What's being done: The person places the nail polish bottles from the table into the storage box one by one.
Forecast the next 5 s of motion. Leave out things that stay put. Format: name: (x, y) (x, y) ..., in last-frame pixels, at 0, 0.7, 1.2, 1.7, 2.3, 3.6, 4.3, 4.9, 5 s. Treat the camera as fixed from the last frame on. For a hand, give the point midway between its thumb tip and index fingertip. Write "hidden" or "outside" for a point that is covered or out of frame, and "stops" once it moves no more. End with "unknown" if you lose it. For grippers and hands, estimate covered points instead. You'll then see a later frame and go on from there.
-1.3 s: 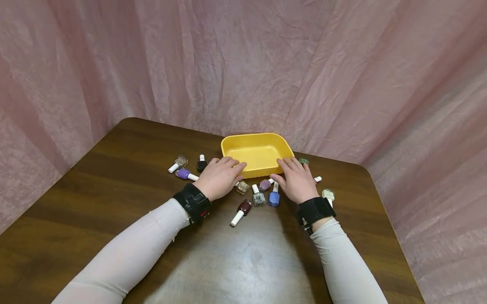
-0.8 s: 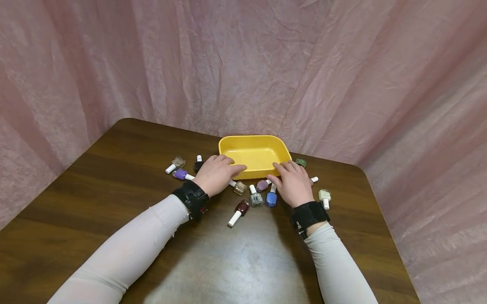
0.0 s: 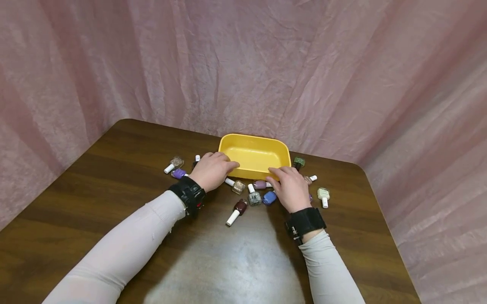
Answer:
purple nail polish bottle with white cap: (180, 175) (180, 175) (180, 175) (180, 175) (180, 175) (180, 175) (190, 180) stops
left hand: (234, 168) (233, 167) (233, 168) (233, 167) (229, 164) (191, 176) (182, 177) stops

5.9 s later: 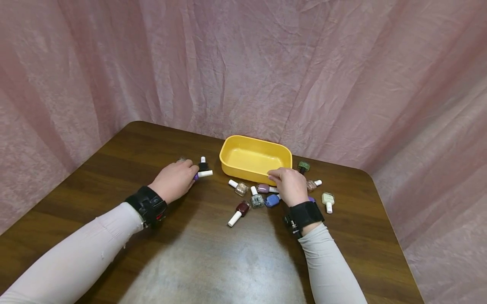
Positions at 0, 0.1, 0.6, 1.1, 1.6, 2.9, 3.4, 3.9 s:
purple nail polish bottle with white cap: (199, 175) (201, 174) (215, 168) (227, 159) (235, 155) (244, 154) stops
left hand: (193, 176) (195, 176) (208, 170) (220, 161) (228, 157) (238, 156) stops

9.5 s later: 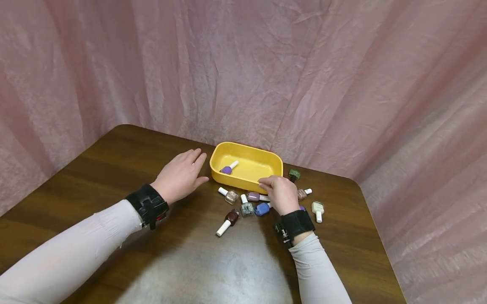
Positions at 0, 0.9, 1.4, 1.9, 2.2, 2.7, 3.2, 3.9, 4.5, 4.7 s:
left hand: (204, 166) (185, 167) (174, 170) (165, 172) (161, 175) (157, 180) stops

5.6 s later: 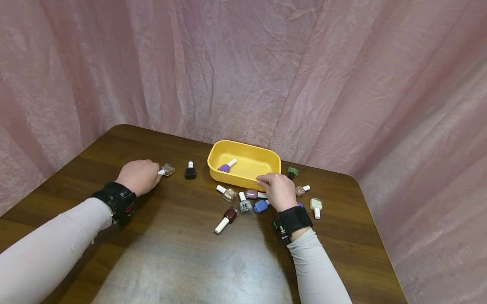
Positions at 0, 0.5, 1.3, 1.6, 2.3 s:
clear gold glitter nail polish bottle: (166, 171) (168, 169) (185, 166) (192, 164) (207, 162)
left hand: (155, 176) (158, 174) (175, 172) (181, 171) (195, 167)

